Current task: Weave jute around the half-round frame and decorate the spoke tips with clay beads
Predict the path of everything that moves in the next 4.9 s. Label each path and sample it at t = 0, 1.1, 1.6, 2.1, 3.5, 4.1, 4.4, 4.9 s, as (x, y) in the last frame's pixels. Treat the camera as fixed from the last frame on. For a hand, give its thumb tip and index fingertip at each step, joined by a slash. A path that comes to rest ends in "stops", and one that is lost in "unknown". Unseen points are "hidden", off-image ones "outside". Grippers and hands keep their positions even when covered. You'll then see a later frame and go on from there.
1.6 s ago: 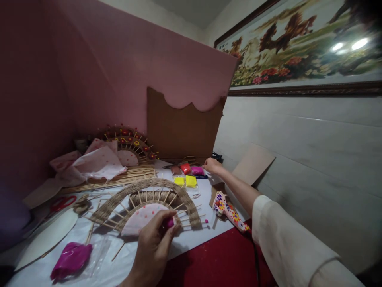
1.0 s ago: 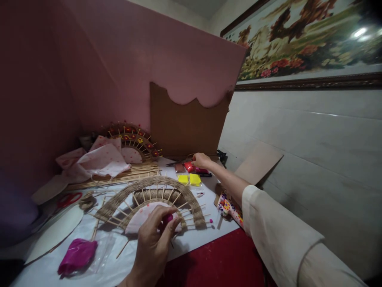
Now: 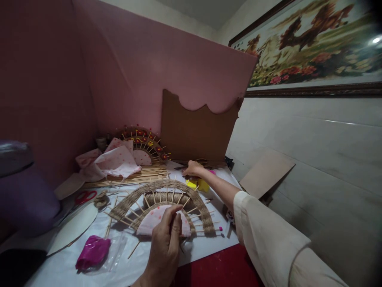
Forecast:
bag of brown clay: (186, 173) (203, 233) (198, 236) (198, 234) (210, 262) (215, 249) (210, 259) (210, 265)
left hand: (180, 216)/(184, 209) (205, 237)/(208, 229) (195, 221)/(199, 217) (197, 221)/(199, 232) (212, 254)/(211, 265) (218, 258)/(212, 261) (213, 252)/(206, 264) (212, 255)/(205, 267)
right hand: (186, 171)/(187, 169) (203, 252)/(200, 226) (202, 257)/(201, 263) (203, 252)/(200, 267) (212, 256)/(208, 269) (219, 247)/(217, 259) (216, 255)/(210, 263) (218, 259)/(212, 269)

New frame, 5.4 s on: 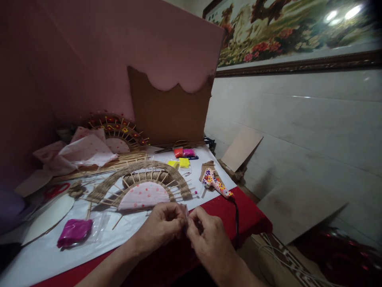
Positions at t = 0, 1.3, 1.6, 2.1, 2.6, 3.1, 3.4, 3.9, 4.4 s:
bag of brown clay: (183, 218) (179, 211) (184, 212) (181, 215) (182, 217) (182, 218) (182, 217) (180, 213) (180, 214)
left hand: (187, 223)/(182, 226) (184, 217)/(177, 230) (182, 209)/(182, 215) (191, 218)/(185, 217) (190, 213)/(184, 216) (189, 212)/(183, 217) (188, 208)/(182, 215) stops
right hand: (190, 219)/(188, 228) (192, 219)/(183, 212) (194, 214)/(184, 211) (191, 221)/(189, 221) (194, 213)/(194, 217) (195, 217)/(191, 218) (208, 200)/(207, 204) (206, 202)/(202, 202) (197, 211)/(196, 210)

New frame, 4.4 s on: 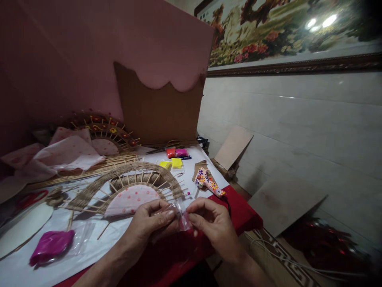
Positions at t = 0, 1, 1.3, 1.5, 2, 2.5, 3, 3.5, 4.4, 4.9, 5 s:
bag of brown clay: (171, 218) (171, 218) (171, 219) (171, 217) (171, 219) (176, 227) (165, 211) (135, 190) (139, 190) stops
small brown clay bead: (195, 204) (195, 203) (196, 204) (196, 203) (196, 207) (196, 187) (193, 184) (191, 187) stops
left hand: (176, 211)/(171, 217) (177, 213)/(173, 217) (177, 211)/(174, 216) (177, 211)/(174, 216) (177, 213)/(173, 217) (183, 223)/(175, 226) (170, 204)/(169, 207) (141, 180)/(141, 183) (143, 183)/(142, 182) stops
right hand: (188, 214)/(188, 213) (198, 203)/(198, 206) (199, 201)/(197, 206) (197, 203)/(196, 203) (196, 205)/(198, 208) (195, 190)/(198, 189) (192, 187)/(192, 185) (193, 188)/(191, 189) (192, 188)/(190, 186) stops

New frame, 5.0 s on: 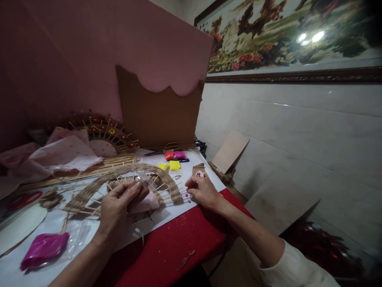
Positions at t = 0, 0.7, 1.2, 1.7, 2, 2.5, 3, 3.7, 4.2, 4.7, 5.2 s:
bag of brown clay: (138, 191) (139, 192) (140, 192) (140, 192) (154, 200) (159, 205) (156, 195) (154, 191) (160, 199) (165, 207) (167, 207)
bag of yellow clay: (175, 165) (175, 165) (175, 165) (175, 165) (175, 165) (175, 165) (175, 165) (175, 165) (175, 165) (173, 165) (179, 156)
left hand: (142, 185)/(141, 184) (142, 185)/(140, 185) (141, 185)/(141, 186) (143, 185)/(141, 184) (155, 192)/(159, 196) (160, 199)/(164, 196) (152, 192)/(160, 185) (150, 190)/(159, 186) (159, 196)/(162, 193) (165, 202)/(167, 199) (166, 203)/(168, 199)
right hand: (189, 190)/(186, 188) (189, 190)/(183, 187) (192, 190)/(189, 191) (193, 185)/(190, 188) (185, 192)/(185, 201) (182, 198)/(175, 198) (163, 219)/(156, 220) (165, 223)/(154, 216) (180, 171)/(179, 170) (178, 172)/(178, 173) (189, 151)/(187, 153)

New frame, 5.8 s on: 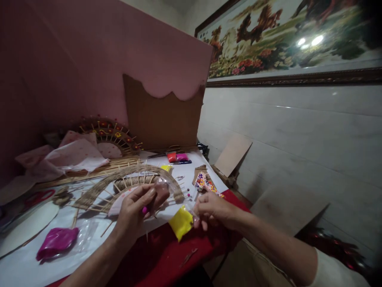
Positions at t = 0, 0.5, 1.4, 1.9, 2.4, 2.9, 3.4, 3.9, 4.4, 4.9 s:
bag of brown clay: (159, 195) (170, 202) (174, 208) (174, 207) (173, 208) (177, 213) (175, 229) stops
left hand: (158, 191)/(160, 188) (166, 202)/(168, 196) (172, 209)/(175, 201) (171, 207)/(173, 201) (171, 208)/(173, 201) (177, 214)/(178, 206) (179, 216)/(180, 218) (179, 215)/(178, 221) (184, 217)/(184, 220) (186, 217)/(187, 226)
right hand: (198, 214)/(198, 220) (183, 208)/(185, 201) (183, 211)/(182, 199) (182, 218)/(179, 199) (182, 215)/(180, 211) (190, 206)/(190, 211) (183, 212)/(183, 219) (183, 214)/(182, 219) (183, 211)/(182, 216) (185, 212)/(183, 214)

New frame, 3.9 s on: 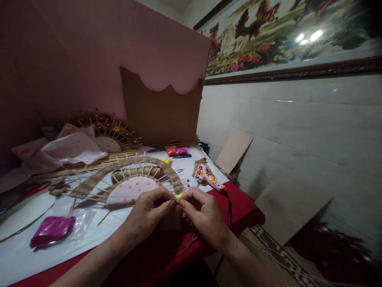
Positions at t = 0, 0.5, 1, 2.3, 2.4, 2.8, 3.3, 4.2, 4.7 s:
bag of brown clay: (173, 216) (173, 215) (171, 212) (173, 217) (173, 216) (175, 219) (175, 216) (166, 220) (160, 226)
left hand: (177, 201)/(176, 207) (182, 202)/(183, 206) (184, 201)/(186, 212) (184, 206)/(182, 222) (183, 205)/(182, 213) (177, 201)/(176, 209) (175, 197)/(175, 202) (172, 193)/(167, 202) (168, 204)/(165, 211)
right hand: (181, 200)/(180, 205) (181, 197)/(181, 202) (183, 196)/(181, 199) (183, 201)/(182, 207) (184, 201)/(183, 206) (182, 202)/(182, 205) (183, 199)/(183, 202) (189, 188)/(186, 191) (195, 198)/(194, 197)

